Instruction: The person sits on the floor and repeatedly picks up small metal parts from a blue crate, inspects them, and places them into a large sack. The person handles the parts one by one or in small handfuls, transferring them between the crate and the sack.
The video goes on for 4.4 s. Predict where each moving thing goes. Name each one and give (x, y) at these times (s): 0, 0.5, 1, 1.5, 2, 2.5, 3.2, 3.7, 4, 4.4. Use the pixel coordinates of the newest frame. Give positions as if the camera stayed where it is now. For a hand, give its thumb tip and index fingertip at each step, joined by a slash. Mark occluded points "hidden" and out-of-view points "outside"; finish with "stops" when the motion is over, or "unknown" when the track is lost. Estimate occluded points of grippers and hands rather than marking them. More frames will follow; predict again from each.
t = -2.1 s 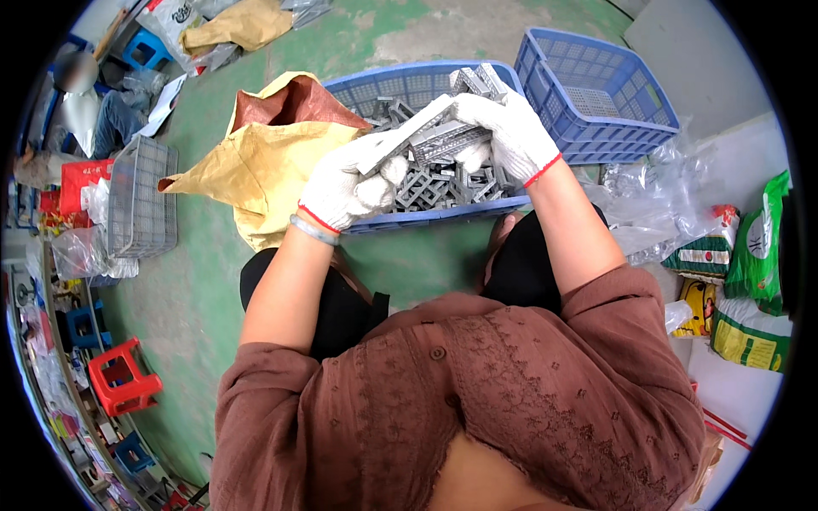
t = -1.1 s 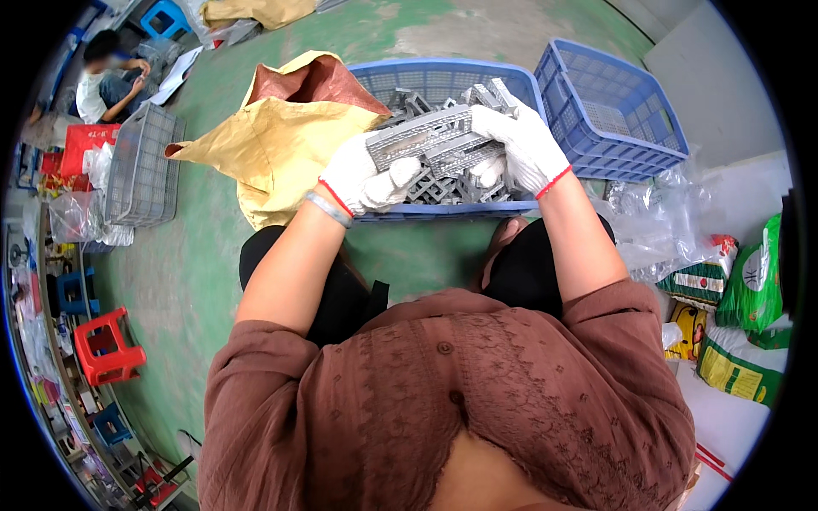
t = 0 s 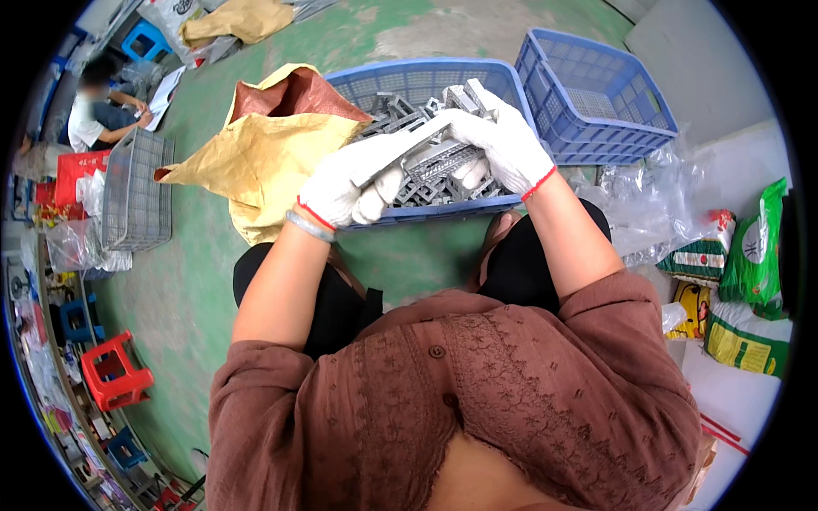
yellow woven sack with orange lining: (274, 147) (274, 147) (274, 147) (274, 147) (274, 147) (274, 147) (281, 152) (288, 152) (285, 151) (258, 138)
rectangular metal frame part: (403, 149) (415, 159) (416, 158) (391, 152) (388, 161) (377, 140) (267, 103) (266, 125) (234, 156) hidden
rectangular metal frame part: (441, 161) (452, 156) (452, 153) (438, 158) (438, 156) (437, 154) (440, 136) (439, 132) (438, 133) (432, 116)
rectangular metal frame part: (460, 100) (461, 97) (452, 98) (444, 102) (447, 97) (448, 97) (450, 82) (448, 80) (445, 82) (458, 65)
rectangular metal frame part: (481, 97) (477, 94) (466, 96) (459, 99) (463, 96) (464, 97) (467, 82) (464, 80) (461, 80) (479, 64)
left hand: (379, 140)/(409, 146) (411, 148)/(423, 157) (431, 153)/(428, 127) (385, 155)/(407, 170) (388, 147)/(443, 158) (371, 129)/(422, 134) (274, 95)/(269, 100) (267, 120)/(262, 125) (245, 148)/(241, 157) (255, 96)/(242, 96)
right hand: (451, 117)/(447, 98) (445, 115)/(448, 99) (442, 117)/(444, 98) (431, 121)/(448, 89) (431, 116)/(452, 84) (435, 114)/(453, 85) (437, 96)/(450, 73) (435, 97)/(452, 72) (433, 98)/(448, 75) (446, 74)/(450, 65)

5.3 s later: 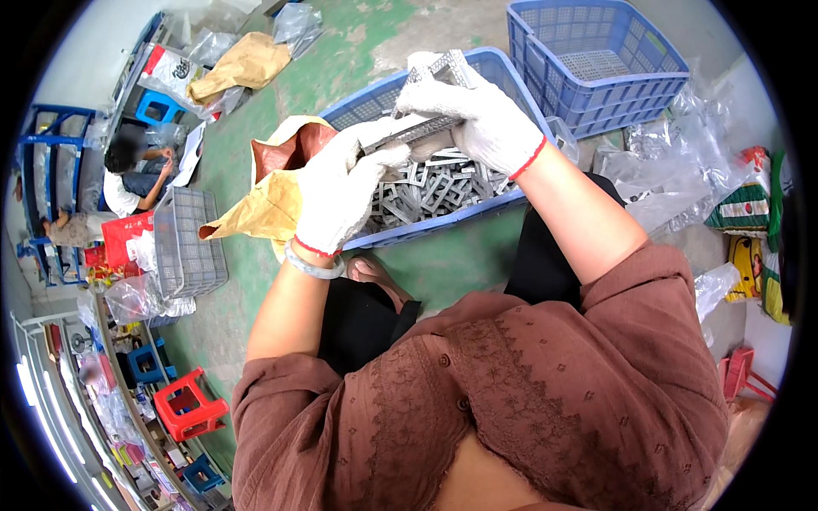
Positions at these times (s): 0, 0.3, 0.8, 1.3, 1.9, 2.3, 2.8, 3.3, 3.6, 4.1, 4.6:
rectangular metal frame part: (412, 133) (401, 134) (396, 134) (385, 128) (386, 127) (387, 128) (386, 138) (383, 137) (372, 141) (372, 145) (373, 153)
rectangular metal frame part: (432, 77) (420, 79) (412, 82) hidden hidden hidden hidden hidden hidden hidden hidden
rectangular metal frame part: (454, 72) (441, 72) (430, 80) hidden hidden hidden hidden hidden hidden hidden hidden
left hand: (391, 154)/(392, 128) (379, 156)/(383, 132) (374, 162)/(381, 149) (348, 162)/(353, 137) (353, 161)/(361, 129) (351, 160)/(357, 119) (361, 159)/(342, 112) (349, 148)/(337, 105) (334, 136)/(337, 111) (329, 131)/(341, 116) (328, 129)/(348, 115)
right hand: (418, 93)/(414, 80) (422, 95)/(403, 70) (448, 46)/(419, 73) (432, 76)/(419, 83) (432, 80)/(416, 89) (427, 82)/(417, 100) (428, 93)/(413, 89) (419, 110)/(425, 116) (410, 136)/(413, 140) (405, 150)/(391, 148) (402, 159)/(395, 163)

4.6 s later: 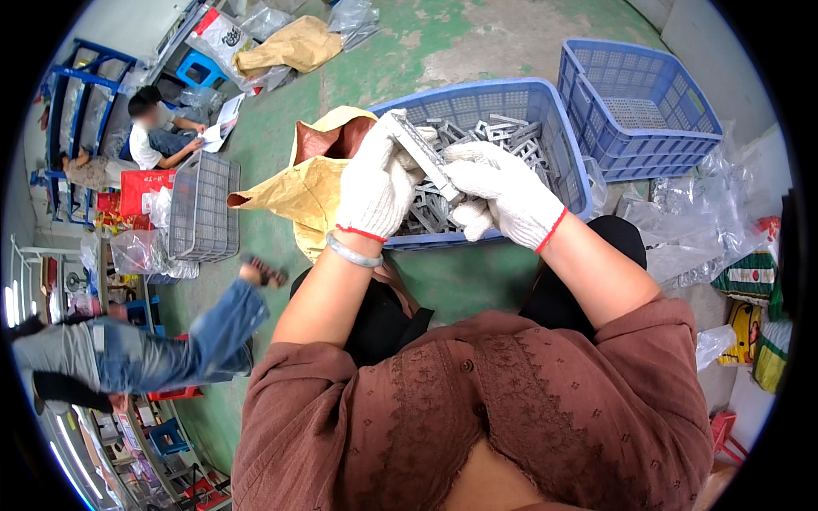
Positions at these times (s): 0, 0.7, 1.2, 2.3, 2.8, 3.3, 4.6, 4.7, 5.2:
rectangular metal frame part: (426, 157) (425, 164) (424, 167) (432, 161) (433, 158) (438, 157) (443, 167) (443, 170) (403, 203)
rectangular metal frame part: hidden (460, 174) (460, 176) hidden hidden hidden hidden hidden (460, 156)
rectangular metal frame part: hidden (475, 175) (475, 177) (476, 170) (474, 173) hidden hidden hidden (512, 126)
left hand: (386, 125)/(406, 116) (381, 125)/(422, 105) (383, 125)/(422, 108) (392, 131)/(415, 109) (402, 137)/(409, 115) (409, 132)/(419, 117) (465, 145)/(475, 145) (464, 150)/(473, 151) (408, 149)/(424, 160)
right hand: (454, 169)/(445, 171) (444, 188)/(451, 159) (443, 188)/(449, 160) (445, 176)/(451, 158) (446, 173)/(448, 163) (447, 168)/(448, 172) (445, 187)/(447, 190) (450, 188)/(448, 187) (504, 123)/(473, 109)

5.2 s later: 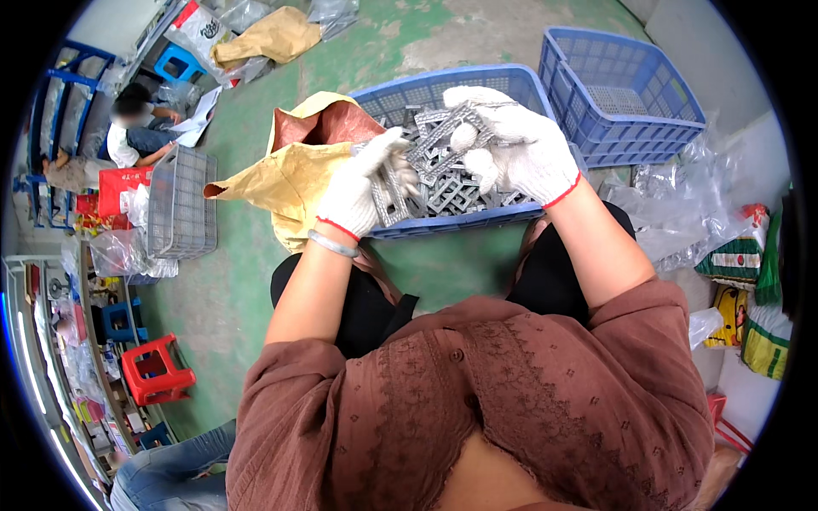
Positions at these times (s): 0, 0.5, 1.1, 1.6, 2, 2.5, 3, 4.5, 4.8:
rectangular metal frame part: (383, 187) (368, 169) (384, 174) (395, 198) (396, 200) (397, 203) (388, 194) stops
rectangular metal frame part: (442, 137) (431, 136) (440, 154) (449, 151) (443, 160) (441, 163) (434, 155) (401, 189) (394, 190)
rectangular metal frame part: (495, 106) (474, 101) (472, 112) (490, 111) (476, 111) (474, 113) (482, 111) (427, 143) (432, 166)
left hand: (389, 132)/(405, 143) (410, 160)/(412, 147) (422, 182)/(412, 148) (420, 185)/(408, 143) (414, 180)/(416, 167) (407, 181)/(428, 169) (415, 178)/(387, 129) (391, 158)/(407, 139) (381, 143)/(399, 131)
right hand: (488, 102)/(455, 90) (485, 113)/(463, 89) (474, 115)/(467, 101) (482, 119)/(475, 93) (476, 135)/(467, 96) (476, 138)/(464, 98) (472, 139)/(466, 90) (426, 203)/(410, 137) (459, 202)/(413, 169)

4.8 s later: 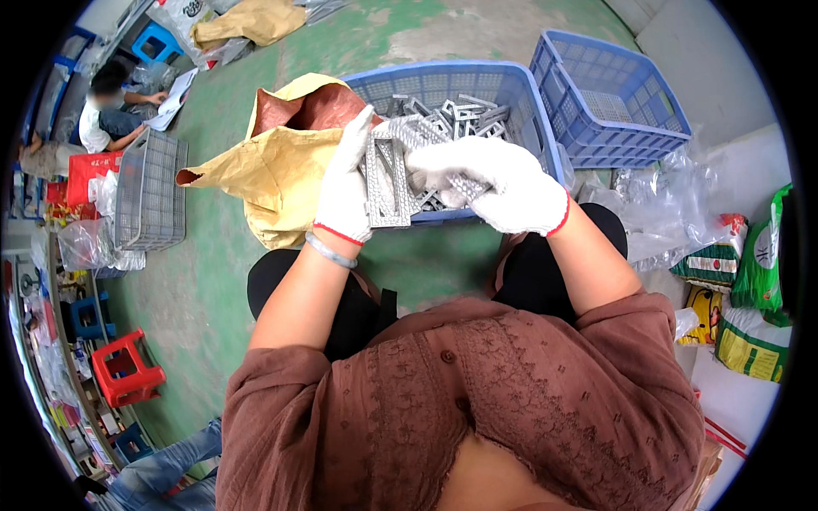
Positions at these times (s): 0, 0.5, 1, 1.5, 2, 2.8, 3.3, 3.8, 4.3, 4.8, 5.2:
yellow woven sack with orange lining: (289, 155) (289, 155) (289, 155) (289, 155) (289, 155) (300, 159) (316, 160) (255, 173) (259, 164) stops
rectangular metal frame part: (386, 183) (360, 174) (371, 173) (374, 175) (375, 171) (280, 71) (292, 142) hidden hidden hidden hidden
rectangular metal frame part: (390, 181) (364, 172) (375, 172) (378, 174) (379, 168) (286, 70) (297, 145) hidden hidden hidden hidden
rectangular metal frame part: (441, 160) (402, 150) (403, 137) (405, 138) (392, 139) (277, 63) (294, 134) hidden hidden hidden hidden
left hand: (380, 131)/(398, 119) (364, 128)/(365, 108) (358, 134)/(361, 97) (368, 153)/(366, 101) (360, 155)/(365, 116) (304, 80)/(300, 58) (292, 169)/(305, 140) (248, 187)/(228, 143) (267, 124)/(255, 113) (411, 180)/(398, 174) (412, 187)/(404, 161)
right hand: (465, 199)/(420, 161) (444, 173)/(417, 132) (440, 163)/(435, 121) (449, 156)/(454, 90) (437, 153)/(433, 99) (432, 170)/(415, 135) (444, 150)/(431, 118) (461, 123)/(453, 96) (481, 133)/(476, 124) (452, 161)/(445, 143) (446, 157)/(443, 146)

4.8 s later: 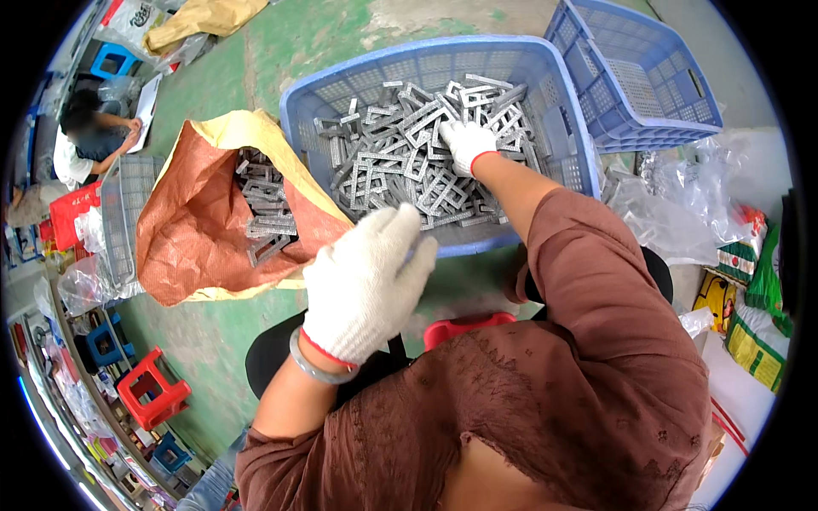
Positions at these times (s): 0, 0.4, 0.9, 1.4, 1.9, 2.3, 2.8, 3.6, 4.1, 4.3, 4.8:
rectangular metal frame part: (423, 119) (423, 119) (424, 115) (422, 117) (419, 117) (430, 118) (447, 142) (459, 175) (457, 175) (457, 176) (445, 180)
small stack of metal frame parts: hidden hidden hidden (439, 108) (438, 110) (444, 119) (480, 154) (540, 205) (536, 205) stops
left hand: (423, 245)/(405, 239) (424, 251)/(411, 214) (424, 255)/(411, 213) (426, 259)/(411, 218) (424, 264)/(412, 222) (424, 257)/(412, 233) (466, 204)/(440, 145) (439, 220)/(391, 150) (422, 214)/(392, 157) (412, 213)/(387, 161) (398, 221)/(383, 167)
right hand: (461, 152)/(451, 132) (454, 146)/(449, 133) (436, 136)/(420, 124) (435, 139)/(420, 126) (432, 144)/(423, 133) (426, 107)/(420, 111) (460, 132)/(435, 104) (524, 183)/(500, 138) (525, 186)/(484, 139) (524, 185)/(485, 144) (526, 178)/(483, 150)

